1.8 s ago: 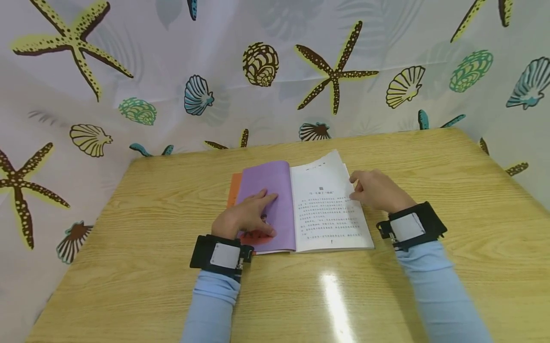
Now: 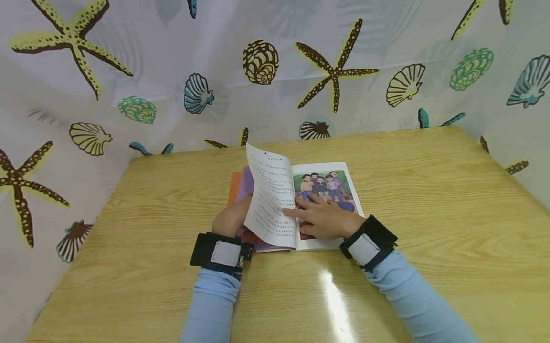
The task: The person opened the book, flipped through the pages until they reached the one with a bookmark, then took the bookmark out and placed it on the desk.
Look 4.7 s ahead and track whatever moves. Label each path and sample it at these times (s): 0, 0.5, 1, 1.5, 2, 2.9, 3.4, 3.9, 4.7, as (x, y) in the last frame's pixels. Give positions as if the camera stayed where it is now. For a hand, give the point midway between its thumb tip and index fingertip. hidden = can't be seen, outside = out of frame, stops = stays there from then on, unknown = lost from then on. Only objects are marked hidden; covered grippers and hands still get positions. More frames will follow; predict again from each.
right hand: (292, 216) (293, 216) (293, 216) (293, 217) (295, 212) (340, 197) (350, 196) (350, 200) (335, 180)

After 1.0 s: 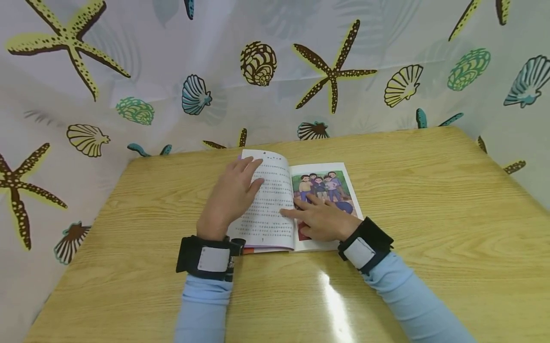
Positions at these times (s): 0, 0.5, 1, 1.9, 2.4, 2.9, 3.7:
left hand: (264, 171) (280, 206) (279, 211) stops
right hand: (291, 217) (291, 218) (293, 213) (338, 197) (348, 196) (348, 200) (333, 180)

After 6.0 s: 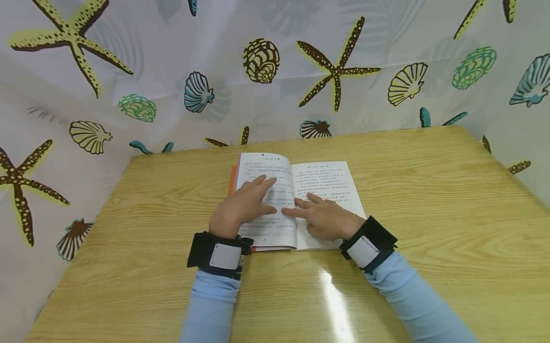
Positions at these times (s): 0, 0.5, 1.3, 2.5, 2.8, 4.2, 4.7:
right hand: (296, 215) (296, 216) (323, 204) (351, 194) (353, 187) (293, 202) (300, 207)

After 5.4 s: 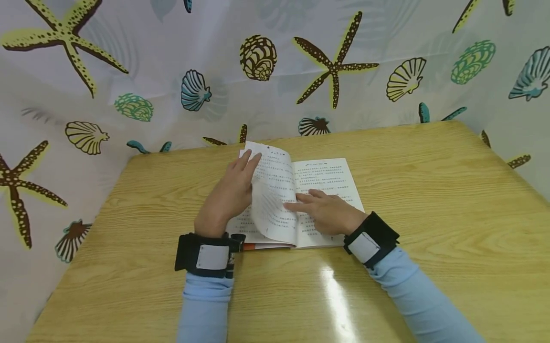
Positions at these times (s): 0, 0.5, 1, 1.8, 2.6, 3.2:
left hand: (258, 170) (282, 182) (287, 204) unknown
right hand: (302, 207) (302, 207) (302, 210) (321, 200) (347, 192) (350, 191)

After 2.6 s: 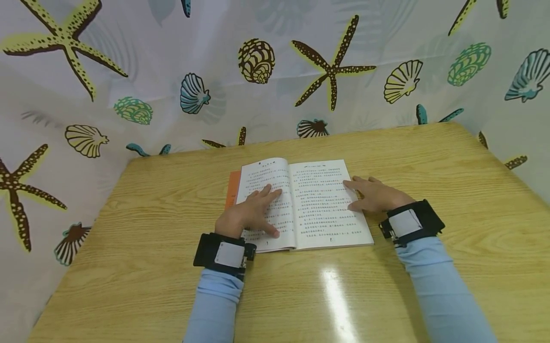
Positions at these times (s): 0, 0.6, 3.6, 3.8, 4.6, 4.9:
right hand: (345, 193) (348, 193) (295, 213) stops

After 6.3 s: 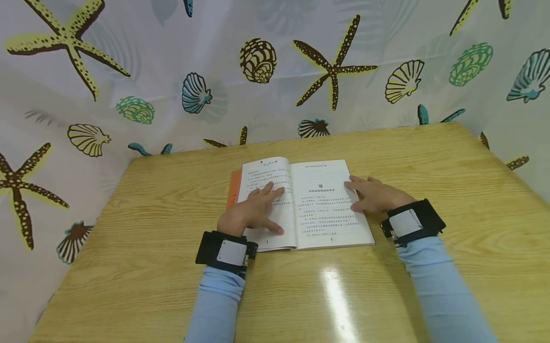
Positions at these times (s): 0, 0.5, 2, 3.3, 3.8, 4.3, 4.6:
right hand: (346, 193) (351, 192) (347, 188) (297, 208) stops

